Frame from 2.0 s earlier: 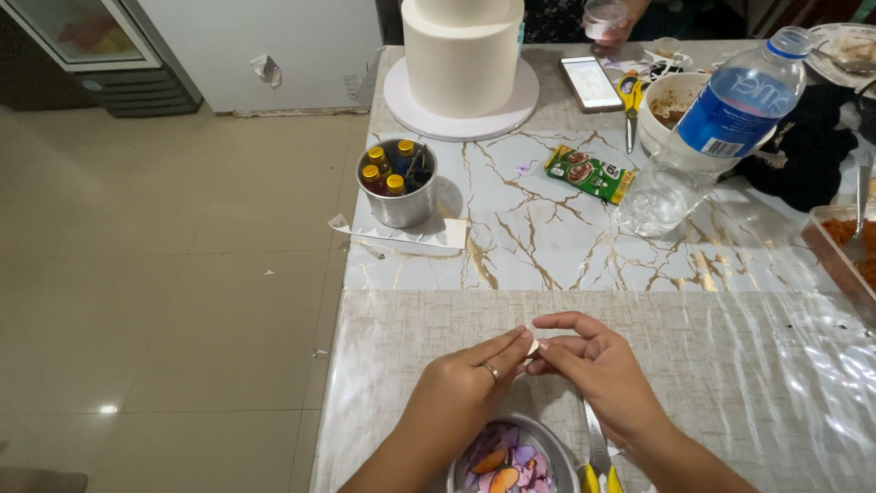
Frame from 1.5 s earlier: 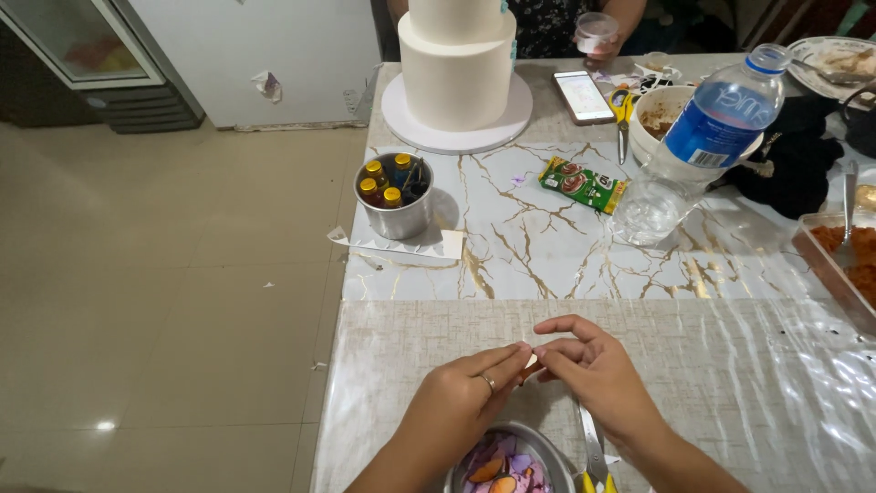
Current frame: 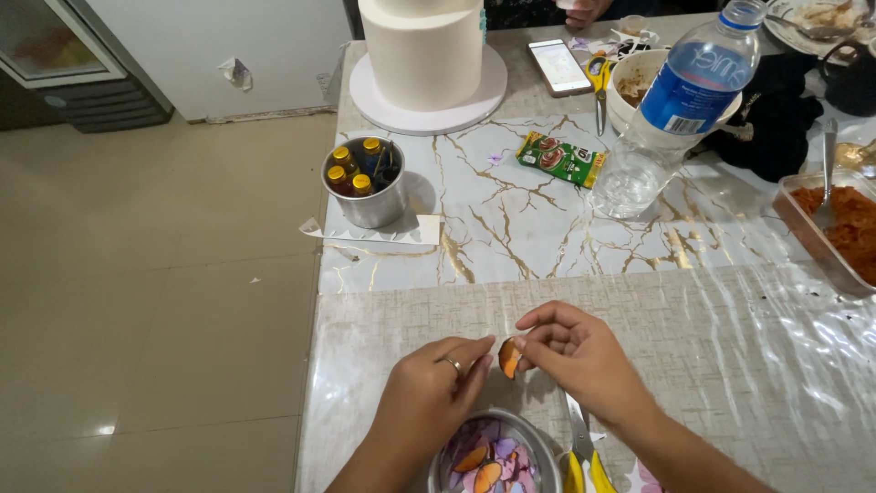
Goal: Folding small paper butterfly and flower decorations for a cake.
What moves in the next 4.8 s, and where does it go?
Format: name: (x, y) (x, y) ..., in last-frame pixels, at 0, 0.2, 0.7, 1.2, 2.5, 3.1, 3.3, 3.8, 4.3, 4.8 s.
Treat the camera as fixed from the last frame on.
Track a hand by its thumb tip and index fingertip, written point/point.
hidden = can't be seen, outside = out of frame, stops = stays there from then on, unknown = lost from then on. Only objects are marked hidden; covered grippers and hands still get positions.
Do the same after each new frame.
orange paper butterfly: (511, 357) (507, 358) (498, 420) (510, 447) stops
small pink paper cutout: hidden hidden (431, 346) (482, 366) (442, 349) hidden hidden hidden hidden hidden
left hand: (489, 367)/(493, 343) (467, 341)/(471, 322) (425, 324)/(448, 308) (490, 375)/(479, 307) (421, 344)/(422, 329) (427, 338)/(431, 317) (433, 340)/(437, 318) (435, 340)/(438, 320) (447, 343)/(452, 321) (444, 347)/(447, 331)
right hand: (522, 343)/(519, 329) (522, 345)/(525, 330) (510, 409)/(488, 364) (480, 420)/(498, 377) (463, 398)/(449, 355) (499, 479)/(494, 467) (505, 492)/(474, 481) outside outside outside

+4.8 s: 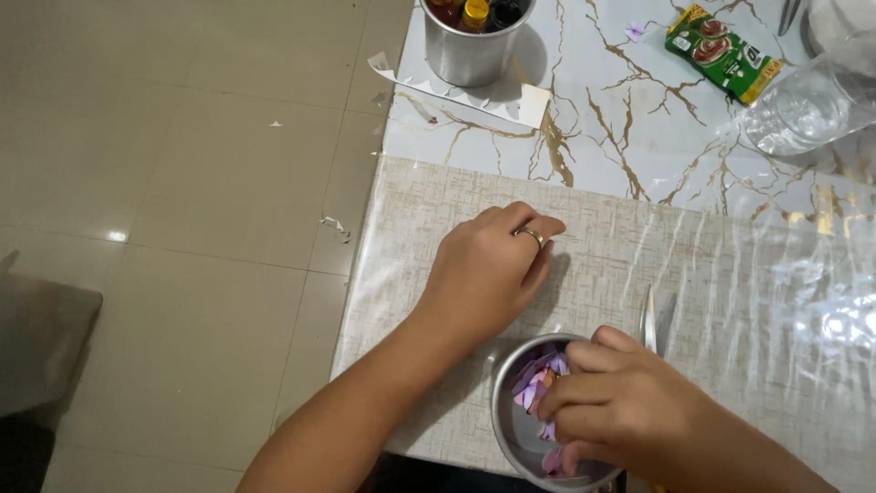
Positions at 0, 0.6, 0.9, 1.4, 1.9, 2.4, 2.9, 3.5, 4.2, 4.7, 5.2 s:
pink paper butterfly: hidden (599, 281) (645, 267) (607, 290) (599, 280) (602, 284) (604, 286) (602, 293) (602, 289) (601, 286) (619, 299)
left hand: (545, 251)/(554, 232) (583, 311)/(618, 251) (625, 314)/(666, 276) (599, 302)/(603, 285) (603, 317)/(620, 262) (607, 314)/(604, 269) (606, 308)/(618, 268) (600, 300)/(614, 276) (600, 310)/(632, 265) (599, 307)/(626, 261) (603, 327)/(620, 234)
right hand: (566, 471)/(570, 447) (622, 277)/(615, 267) (642, 275)/(632, 258) (606, 313)/(619, 280) (613, 284)/(600, 265) (625, 282)/(613, 271) (617, 284)/(610, 281) (620, 299)/(618, 290) (625, 298)/(620, 292) (623, 297)/(618, 291) (641, 290)/(640, 290)

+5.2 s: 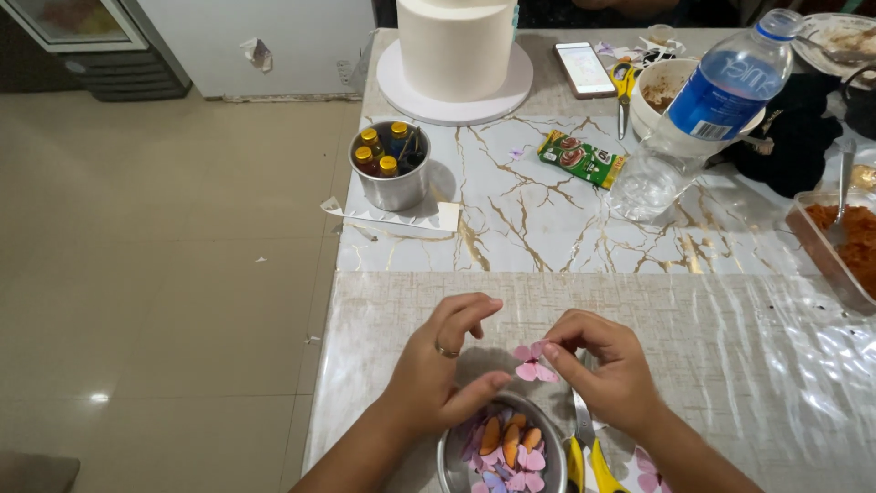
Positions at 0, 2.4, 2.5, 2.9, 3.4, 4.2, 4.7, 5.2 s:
pink paper butterfly: (535, 362) (515, 403) (523, 421) (489, 432) (489, 432) hidden hidden hidden
white-backed paper butterfly: hidden hidden hidden hidden hidden hidden (520, 392) (562, 356)
right hand: (548, 351)/(548, 351) (526, 387)/(526, 387) (530, 401)/(533, 399) (538, 412)/(521, 402) (507, 452)/(492, 444) outside (535, 392)/(535, 405) (579, 329)/(553, 330)

